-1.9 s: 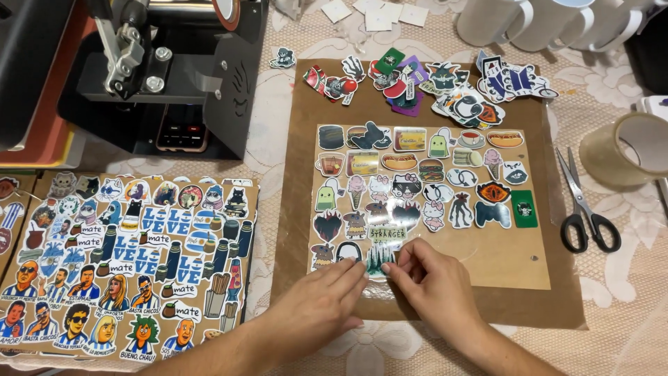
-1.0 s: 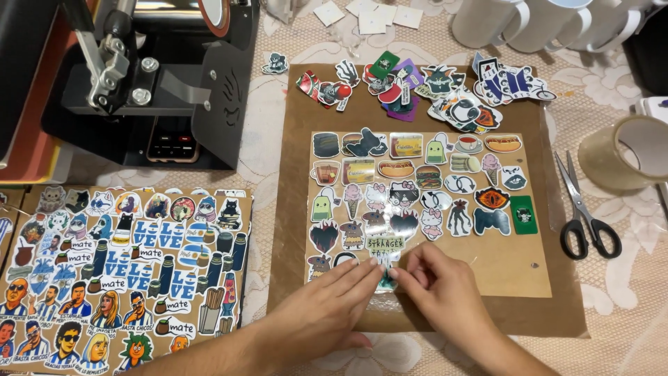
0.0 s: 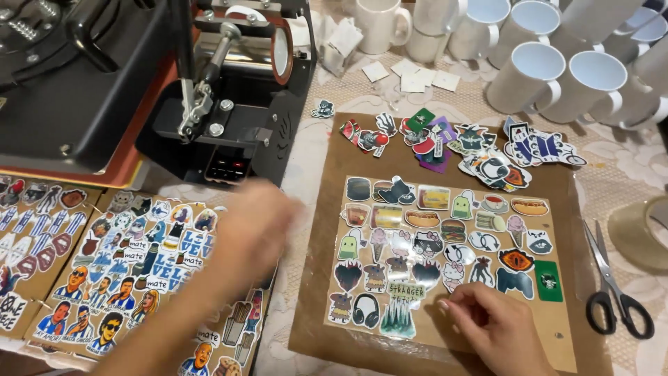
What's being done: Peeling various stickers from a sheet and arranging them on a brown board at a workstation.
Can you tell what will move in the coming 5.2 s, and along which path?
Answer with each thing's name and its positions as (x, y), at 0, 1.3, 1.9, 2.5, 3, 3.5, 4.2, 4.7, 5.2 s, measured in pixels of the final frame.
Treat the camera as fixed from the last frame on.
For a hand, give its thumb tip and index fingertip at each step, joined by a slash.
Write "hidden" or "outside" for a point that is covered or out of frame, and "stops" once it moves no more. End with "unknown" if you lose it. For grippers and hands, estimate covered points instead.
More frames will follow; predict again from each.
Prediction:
strip of clear tape: hidden hidden (534, 255) (534, 256) (546, 227) (470, 251) (430, 297) (430, 302) (429, 304)
left hand: (279, 212)/(296, 213) (312, 164)/(301, 166) (513, 245)/(496, 249) (532, 260)/(522, 261) (531, 240)/(522, 145) (430, 261)/(429, 252) (412, 315)/(423, 312) (409, 314)/(416, 311) (409, 317)/(417, 316)
right hand: (452, 310)/(449, 302) (457, 303)/(459, 288) (538, 257)/(556, 207) (531, 259)/(546, 241) (570, 228)/(585, 240) (501, 264)/(498, 256) (439, 302)/(435, 300) (440, 309)/(436, 310) (438, 311)/(436, 312)

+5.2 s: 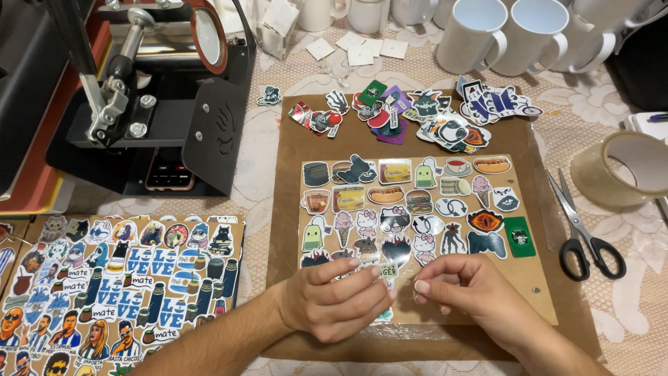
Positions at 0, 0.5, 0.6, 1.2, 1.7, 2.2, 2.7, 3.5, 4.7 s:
black-handled scissors: (580, 232) (580, 232) (580, 232) (580, 232) (580, 232) (580, 232) (580, 232) (580, 232) outside
strip of clear tape: (404, 281) (405, 276) (405, 278) (402, 280) (405, 281) (407, 280) (406, 299) (391, 273) (475, 286)
left hand: (378, 298)/(389, 296) (386, 282)/(388, 267) (388, 283)/(382, 236) (387, 278)/(391, 254) (391, 283)/(395, 271) (387, 283)/(393, 272) (396, 319)/(399, 256) (380, 267)/(385, 260) (466, 293)/(468, 276)
right hand: (416, 287)/(415, 288) (422, 282)/(415, 280) (423, 283)/(415, 277) (411, 298)/(418, 281) (425, 284)/(420, 283) (440, 298)/(428, 286) (422, 308)/(422, 299) (455, 268)/(465, 220) (439, 373)/(466, 351)

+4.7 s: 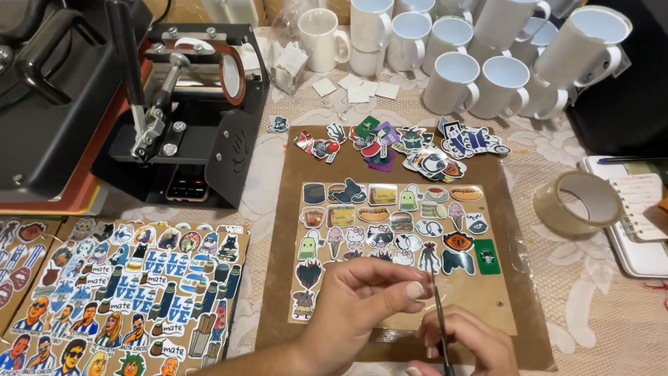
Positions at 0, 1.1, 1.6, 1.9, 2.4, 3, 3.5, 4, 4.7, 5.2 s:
black-handled scissors: (440, 324) (435, 301) (532, 274) (533, 258) stops
orange fiery eye sticker: (454, 168) (454, 168) (454, 168) (454, 168) (451, 167) (452, 169) (471, 164) (410, 265) (405, 267) (405, 287)
strip of clear tape: (427, 285) (417, 257) (357, 232) (329, 220) (290, 204) hidden hidden hidden hidden hidden
left hand: (419, 290)/(423, 278) (408, 278)/(412, 261) (369, 272)/(361, 228) (324, 253)/(314, 210) (302, 254)/(284, 202) (311, 258)/(300, 214) (309, 258)/(298, 214) (404, 350)/(408, 287) (389, 324)/(404, 292) (371, 288)/(371, 267)
right hand: (401, 363)/(425, 347) (439, 290)/(444, 287) (516, 300)/(544, 271) (539, 261)/(543, 233) (460, 178)/(450, 155) (450, 180)/(449, 168) (483, 166)/(479, 157) (432, 273)/(429, 236) (425, 278)/(423, 241) (417, 277)/(402, 244)

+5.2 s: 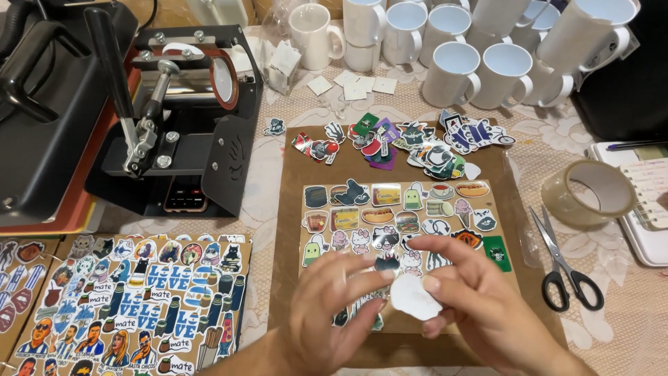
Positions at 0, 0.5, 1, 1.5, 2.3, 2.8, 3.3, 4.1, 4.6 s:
orange fiery eye sticker: (414, 297) (406, 290) (441, 260) (412, 296) (409, 293) stops
small yellow-red crest sticker: (472, 170) (472, 170) (472, 170) (472, 170) (472, 170) (472, 170) (472, 170) (473, 174) (413, 204)
strip of clear tape: hidden (371, 206) (372, 180) hidden hidden hidden hidden hidden hidden
left hand: (379, 298)/(379, 278) (388, 280)/(364, 215) (415, 257)/(397, 227) (375, 313)/(372, 263) (390, 359)/(402, 289) (398, 375)/(413, 289) (358, 282)/(364, 259) (331, 297)/(340, 277) (331, 267)/(333, 250)
right hand: (426, 284)/(409, 248) (408, 300)/(377, 277) (455, 273)/(465, 260) (423, 288)/(419, 255) (416, 285)/(409, 251) (418, 282)/(417, 258) (536, 247)/(536, 244) (472, 177)/(480, 174) (431, 224)/(429, 221)

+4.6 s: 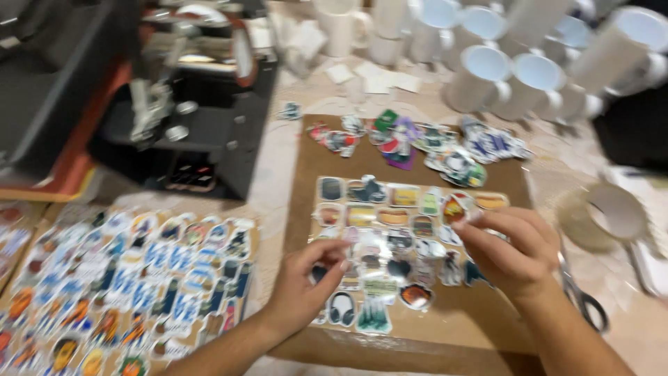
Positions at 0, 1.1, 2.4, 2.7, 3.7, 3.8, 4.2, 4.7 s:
black-handled scissors: (577, 292) (564, 270) (480, 306) (478, 305) (456, 349) (447, 346) (442, 337) (438, 330)
small yellow-red crest sticker: (455, 209) (295, 115) stops
strip of clear tape: hidden hidden (428, 294) (425, 300) (438, 303) (437, 303) (432, 307) (422, 302)
left hand: (347, 264)/(351, 246) (316, 249)/(318, 220) (406, 323)/(425, 304) (403, 327)/(421, 302) (421, 312)/(424, 301) (426, 314)/(429, 302) (425, 311)/(426, 303) (407, 307)/(415, 290)
right hand: (460, 230)/(458, 227) (555, 298)/(557, 274) (434, 319)/(459, 317) (432, 313)/(454, 314) outside/(434, 366) outside/(429, 366) (414, 353)/(429, 360) (413, 355)/(430, 360)

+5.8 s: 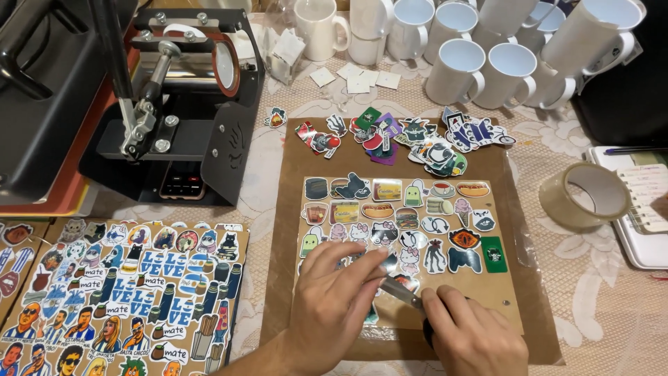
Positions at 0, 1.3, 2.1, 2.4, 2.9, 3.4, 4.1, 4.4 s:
black-handled scissors: (415, 301) (540, 249) stops
black headphones sticker: (439, 155) (430, 146) (384, 337) (398, 343) (409, 334) (399, 329) (436, 287) (434, 285)
left hand: (381, 273)/(383, 252) (316, 237)/(310, 207) (359, 359)/(358, 359) (372, 368)/(377, 369) (387, 341)/(377, 323) (378, 322)/(333, 296) (396, 305)/(405, 261) (405, 334)/(421, 272)
right hand: (440, 290)/(432, 289) (437, 155)/(431, 145) (427, 334)/(419, 326) (428, 343)/(416, 331) (432, 335)/(418, 327) (417, 324)/(415, 322) (442, 284)/(455, 267) (435, 283)/(450, 268)

